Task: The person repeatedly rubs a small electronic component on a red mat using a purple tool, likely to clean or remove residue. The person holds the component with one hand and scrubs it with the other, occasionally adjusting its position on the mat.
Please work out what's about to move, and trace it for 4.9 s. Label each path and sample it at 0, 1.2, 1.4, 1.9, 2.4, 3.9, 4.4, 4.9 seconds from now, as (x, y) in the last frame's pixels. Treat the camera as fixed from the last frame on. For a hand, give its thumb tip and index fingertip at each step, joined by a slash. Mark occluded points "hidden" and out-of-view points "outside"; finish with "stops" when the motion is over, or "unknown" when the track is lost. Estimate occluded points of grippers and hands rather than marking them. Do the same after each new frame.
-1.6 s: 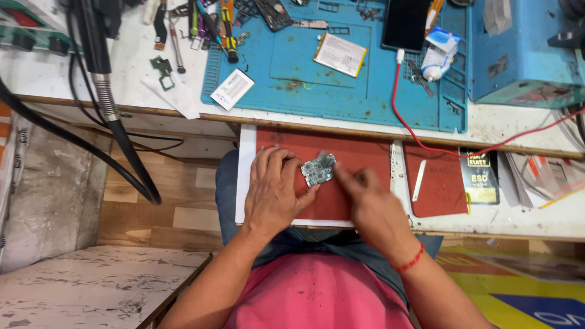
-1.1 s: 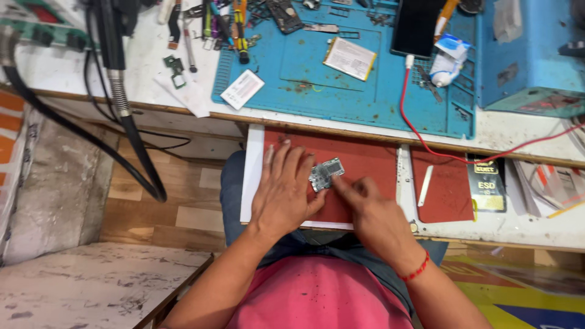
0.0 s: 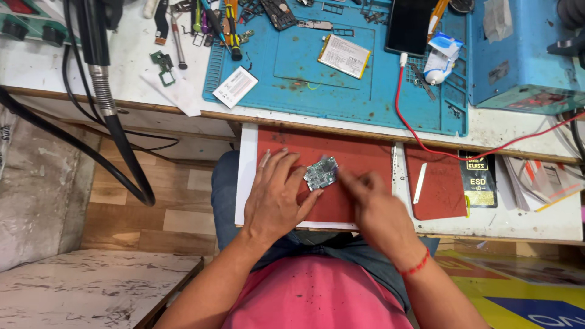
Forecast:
purple toothbrush: (335, 167) (327, 177) (320, 178) (324, 182) (325, 180) (340, 160) (326, 178) (322, 185)
right hand: (359, 201)/(341, 171) (355, 205)/(334, 175) (346, 201)/(326, 176) (349, 206)/(328, 179) (349, 203)/(329, 176) (367, 195)/(348, 165) (353, 204)/(331, 176) (352, 209)/(328, 181)

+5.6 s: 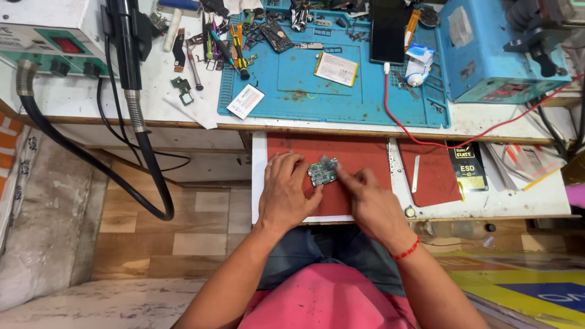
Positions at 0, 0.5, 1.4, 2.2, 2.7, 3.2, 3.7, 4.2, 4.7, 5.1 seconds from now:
small green circuit board: (324, 172) (320, 168) (322, 167) (327, 162) (329, 160) (326, 163) (326, 162) (320, 161) (323, 162) (317, 166)
purple toothbrush: (335, 166) (318, 180) (337, 166) (329, 176) (329, 174) (323, 174) (323, 174) (322, 173) (324, 175) (331, 159)
left hand: (319, 187)/(308, 164) (313, 185)/(303, 168) (317, 182)/(306, 162) (322, 179)/(311, 155) (322, 178)/(310, 154) (317, 182)/(306, 158) (318, 180)/(308, 157) (314, 177)/(299, 152) (316, 181)/(300, 155) (313, 184)/(300, 162)
right hand: (356, 194)/(339, 168) (339, 206)/(324, 181) (363, 192)/(345, 167) (359, 194)/(332, 171) (356, 194)/(335, 170) (349, 195)/(326, 173) (351, 197)/(329, 175) (350, 184)/(328, 161) (356, 190)/(334, 168) (350, 189)/(336, 169)

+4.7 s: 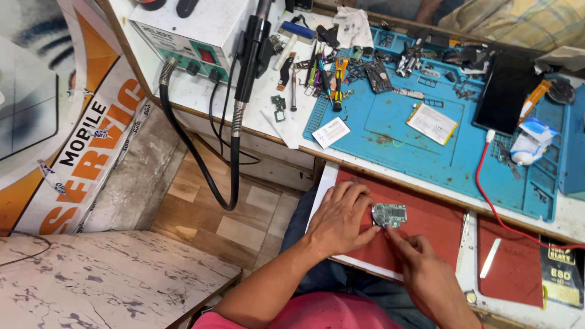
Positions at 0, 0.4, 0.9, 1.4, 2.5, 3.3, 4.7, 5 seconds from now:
purple toothbrush: (385, 226) (397, 213) (402, 207) (400, 211) (384, 219) (391, 208) (385, 223) (384, 222)
right hand: (414, 255)/(398, 223) (408, 252)/(400, 225) (414, 248)/(402, 217) (407, 243)/(398, 213) (403, 248)/(390, 219) (406, 248)/(392, 216) (399, 254)/(391, 225) (399, 252)/(392, 222)

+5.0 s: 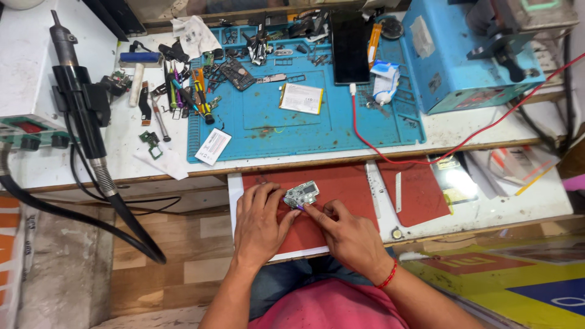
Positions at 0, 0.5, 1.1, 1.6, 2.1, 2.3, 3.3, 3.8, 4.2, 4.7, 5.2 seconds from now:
purple toothbrush: (300, 207) (304, 206) (301, 207) (301, 205) (303, 204) (306, 205) (302, 203) (303, 205) (310, 182) (305, 186) (309, 192)
right hand: (324, 226)/(306, 202) (336, 225)/(313, 197) (332, 224)/(310, 202) (335, 221)/(309, 198) (336, 220)/(312, 196) (338, 221)/(316, 196) (327, 217)/(304, 193) (336, 224)/(312, 200) (334, 213)/(313, 189) (333, 216)/(311, 193) (332, 218)/(311, 196)

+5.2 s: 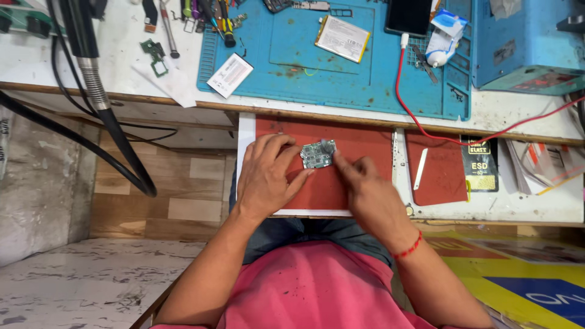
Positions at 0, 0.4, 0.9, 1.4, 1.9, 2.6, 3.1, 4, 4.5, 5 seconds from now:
purple toothbrush: (333, 153) (323, 154) (334, 144) (329, 143) (336, 144) (332, 143) (333, 143) (324, 166) (323, 163) (331, 159)

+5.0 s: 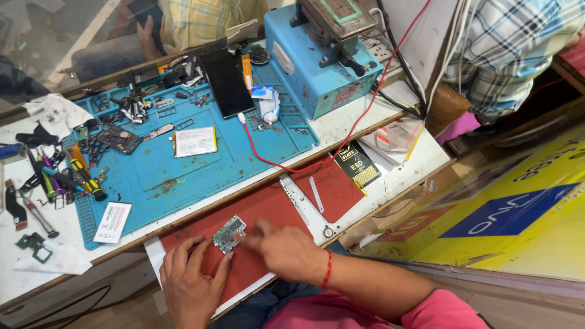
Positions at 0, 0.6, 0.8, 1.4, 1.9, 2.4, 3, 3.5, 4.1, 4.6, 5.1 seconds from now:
small green circuit board: (229, 234) (226, 237) (225, 238) (224, 237) (223, 239) stops
purple toothbrush: (237, 236) (232, 228) (232, 222) (226, 248) (226, 249) (228, 250) (234, 225) (231, 220) (236, 250) (228, 235) (215, 275)
left hand: (229, 257)/(208, 240) (226, 258)/(207, 242) (226, 258)/(205, 242) (224, 259)/(204, 242) (222, 261)/(202, 246) (221, 262)/(195, 240) (223, 260)/(198, 244) (223, 261)/(198, 246) (222, 262)/(196, 247) (222, 258)/(198, 244) (221, 271)/(234, 261)
right hand: (267, 248)/(235, 229) (264, 250)/(233, 233) (264, 245)/(235, 227) (258, 250)/(230, 235) (258, 251)/(228, 239) (264, 258)/(231, 244) (265, 248)/(237, 231) (264, 247)/(235, 229) (269, 250)/(238, 236) (258, 245)/(236, 229) (236, 285)/(232, 270)

